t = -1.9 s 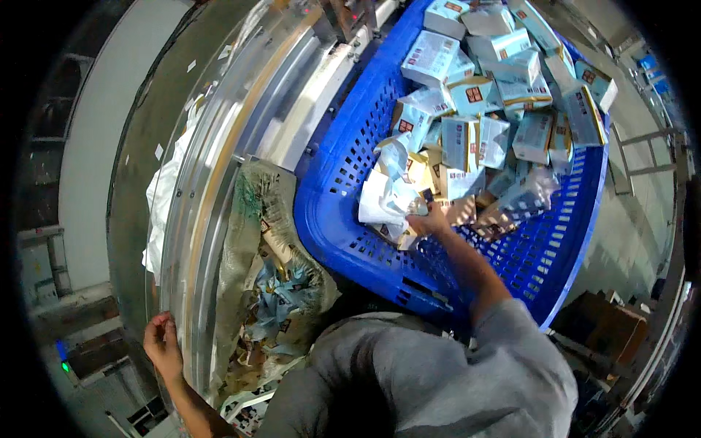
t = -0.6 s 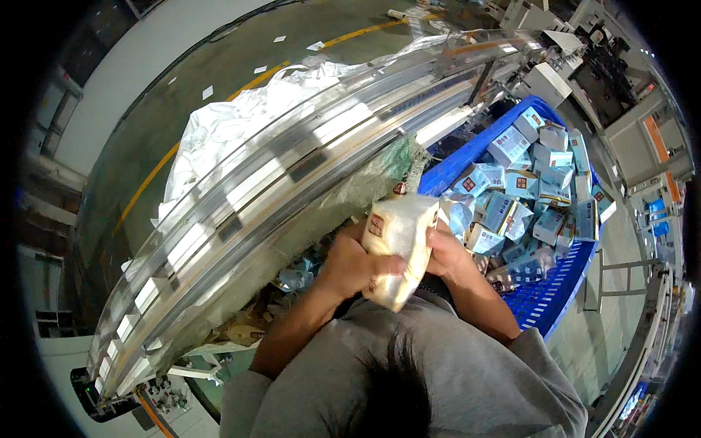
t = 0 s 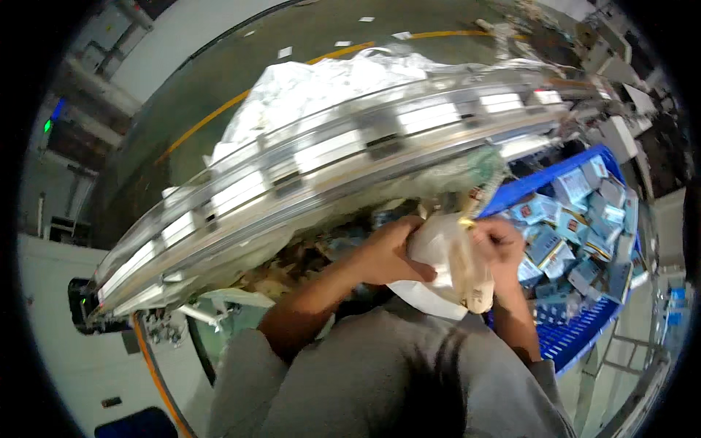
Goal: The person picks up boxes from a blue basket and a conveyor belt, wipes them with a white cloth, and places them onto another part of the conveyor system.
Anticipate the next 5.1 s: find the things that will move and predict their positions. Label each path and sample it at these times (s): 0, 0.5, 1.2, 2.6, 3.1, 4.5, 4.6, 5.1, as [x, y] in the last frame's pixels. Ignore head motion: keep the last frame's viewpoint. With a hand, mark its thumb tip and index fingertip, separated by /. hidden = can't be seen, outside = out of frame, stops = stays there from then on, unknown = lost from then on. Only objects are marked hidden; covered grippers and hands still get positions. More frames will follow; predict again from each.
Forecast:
yellow-wrapped tissue pack: [444, 265] [348, 249] [360, 251] hidden hidden hidden hidden hidden
blue-wrapped tissue pack: hidden hidden hidden [521, 307] [504, 309] [516, 238] [517, 234] [439, 179]
torn yellow wrapper: [475, 279] [406, 215] [432, 217] hidden hidden hidden hidden hidden
left hand: [425, 271]/[421, 225] [315, 245]/[322, 239] [346, 256]/[326, 233] [222, 178]/[224, 191] [418, 212]/[430, 198] [483, 240]/[486, 206] [482, 238]/[484, 201] [445, 205]/[401, 166]
right hand: [480, 229]/[478, 219] [402, 253]/[403, 252] [556, 221]/[563, 211] [540, 299]/[552, 293] [499, 310]/[515, 298] [502, 234]/[521, 206] [503, 228]/[517, 212] [451, 180]/[457, 155]

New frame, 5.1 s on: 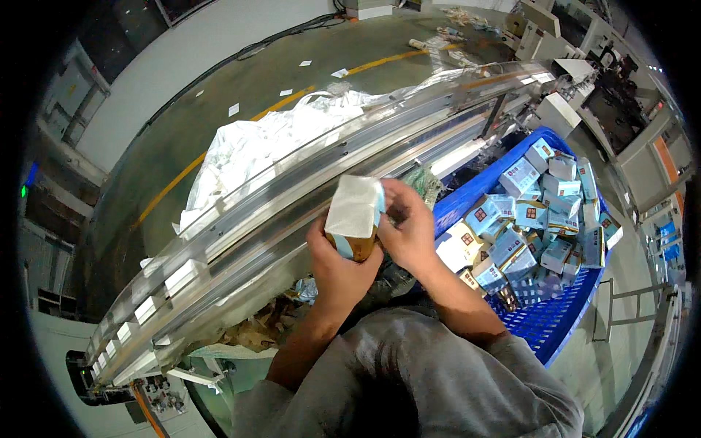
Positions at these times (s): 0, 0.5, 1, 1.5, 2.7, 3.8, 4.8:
blue-wrapped tissue pack: [355, 217] [372, 223] [380, 258] [372, 280] [168, 207] hidden hidden
yellow-wrapped tissue pack: hidden hidden hidden hidden [473, 330] [406, 261] [428, 209]
left hand: [378, 235]/[331, 211] [377, 246]/[341, 212] [339, 275]/[363, 227] [310, 239]/[320, 244] [143, 222]/[138, 222] [405, 291]/[386, 233] [406, 223]/[403, 217]
right hand: [382, 211]/[383, 188] [397, 232]/[406, 199] [408, 238]/[396, 209] [387, 288]/[387, 260] [490, 309]/[496, 300] [413, 313]/[428, 227] [433, 194]/[442, 190]

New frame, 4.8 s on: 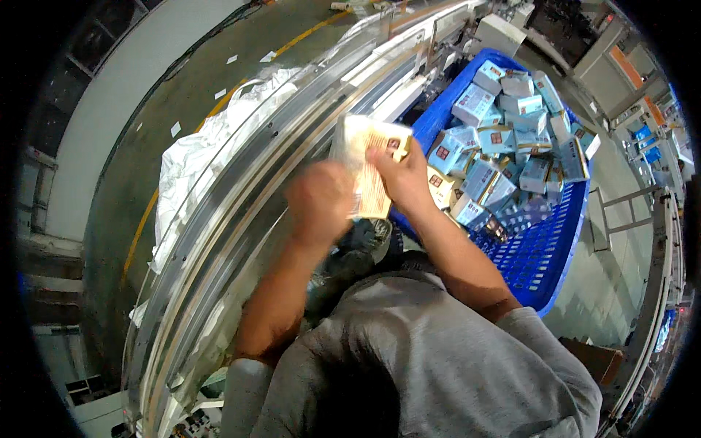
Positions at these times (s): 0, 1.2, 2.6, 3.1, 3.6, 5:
yellow-wrapped tissue pack: [372, 164] [162, 159] hidden hidden hidden hidden
yellow-wrapped tissue pack: hidden hidden [459, 230] [390, 220] [373, 155] [177, 295]
torn yellow wrapper: hidden hidden hidden hidden [329, 183] [322, 240]
left hand: [352, 187]/[346, 182] [135, 197]/[150, 180] [401, 239]/[389, 205] [387, 215]/[372, 192] [333, 198]/[319, 199] [170, 296]/[166, 301]
right hand: [373, 147]/[384, 140] [358, 237]/[343, 215] [484, 230]/[472, 217] [394, 185]/[384, 184] [376, 176]/[400, 148] [452, 183]/[456, 182]

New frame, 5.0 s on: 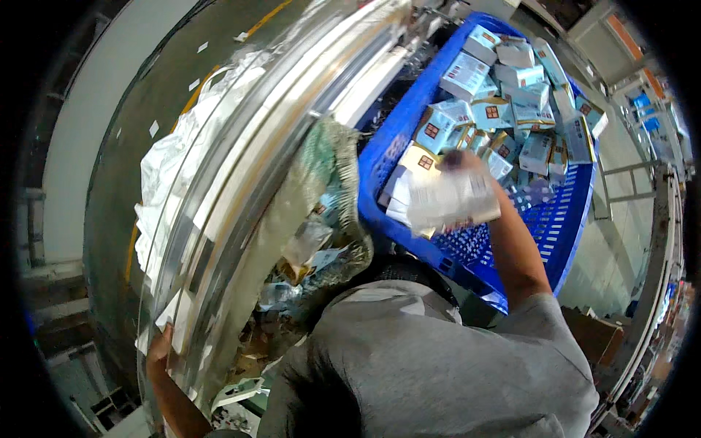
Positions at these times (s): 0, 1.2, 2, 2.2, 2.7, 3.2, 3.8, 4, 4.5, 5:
yellow-wrapped tissue pack: [452, 199] [379, 274] [260, 264] [283, 285] [289, 314] [285, 297] [386, 198] [398, 212] [285, 252] [122, 351]
blue-wrapped tissue pack: hidden hidden hidden hidden hidden hidden hidden hidden [465, 223] [478, 195]
torn yellow wrapper: hidden hidden hidden hidden hidden hidden [269, 226] [320, 248] hidden hidden
left hand: [167, 325]/[166, 328] [376, 293]/[366, 238] [280, 292]/[246, 261] [279, 312]/[260, 265] [301, 348]/[282, 299] [275, 313]/[248, 266] [282, 262]/[288, 254] [325, 225]/[327, 216] [256, 287]/[247, 260] [111, 375]/[115, 359]
right hand: [440, 171]/[444, 169] [409, 294]/[431, 228] [291, 217]/[273, 215] [275, 230]/[265, 234] [296, 272]/[288, 264] [316, 332]/[299, 247] [426, 209]/[417, 159] [440, 200]/[424, 176] [435, 220]/[436, 193] [482, 191]/[487, 183]

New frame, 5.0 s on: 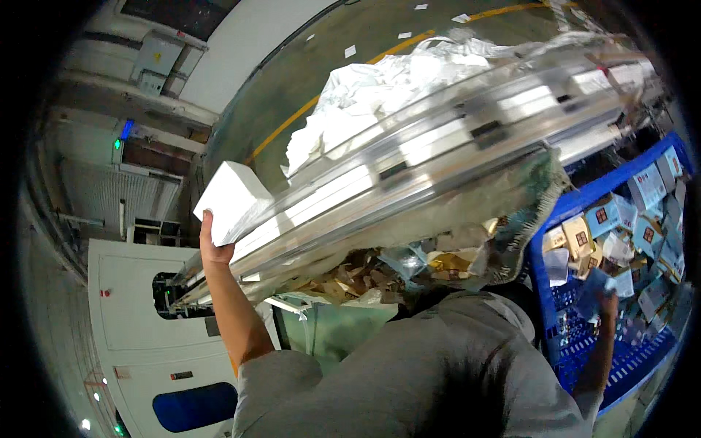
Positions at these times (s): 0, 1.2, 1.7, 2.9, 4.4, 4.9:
blue-wrapped tissue pack: [595, 293] [500, 212] [513, 265] [447, 195] hidden hidden
blue-wrapped tissue pack: hidden hidden hidden hidden [552, 268] [521, 267]
left hand: [206, 212]/[219, 203] [269, 213]/[272, 214] [506, 274]/[507, 233] [405, 233]/[388, 190] [533, 297]/[546, 234] [505, 272]/[526, 241]
right hand: [600, 292]/[607, 289] [530, 200]/[504, 196] [532, 252]/[524, 226] [543, 188]/[540, 192] [560, 288]/[579, 248] [567, 260]/[534, 230]

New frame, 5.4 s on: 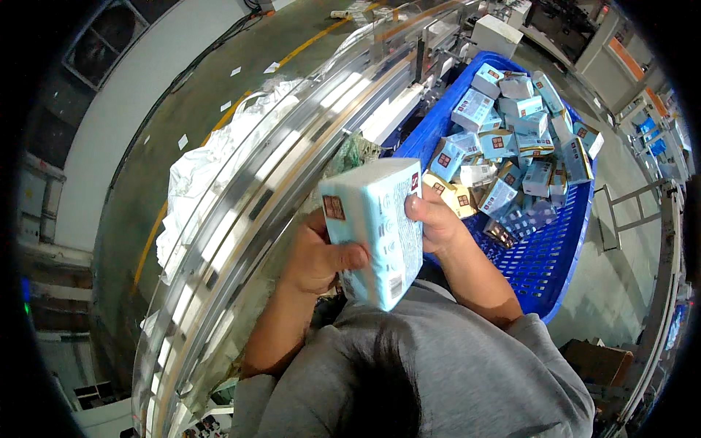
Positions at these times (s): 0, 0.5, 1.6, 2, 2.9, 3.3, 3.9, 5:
blue-wrapped tissue pack: [375, 230] [389, 114] hidden hidden hidden hidden hidden hidden
yellow-wrapped tissue pack: [434, 188] [434, 188] [434, 188] [434, 188] [442, 189] [348, 240] [375, 261] [209, 286]
torn blue wrapper: hidden hidden [315, 279] [345, 251] [334, 268] hidden hidden hidden
left hand: [361, 244]/[351, 220] [389, 262]/[363, 230] [309, 317]/[287, 297] [357, 249]/[346, 231] [345, 262]/[333, 253] [335, 256]/[326, 225] [359, 276]/[363, 236] [163, 291]/[173, 280]
right hand: [408, 200]/[368, 169] [425, 94]/[405, 85] [331, 261]/[324, 244] [366, 241]/[359, 223] [447, 199]/[447, 174] [382, 224]/[369, 219] [397, 236]/[362, 224] [344, 266]/[332, 257]

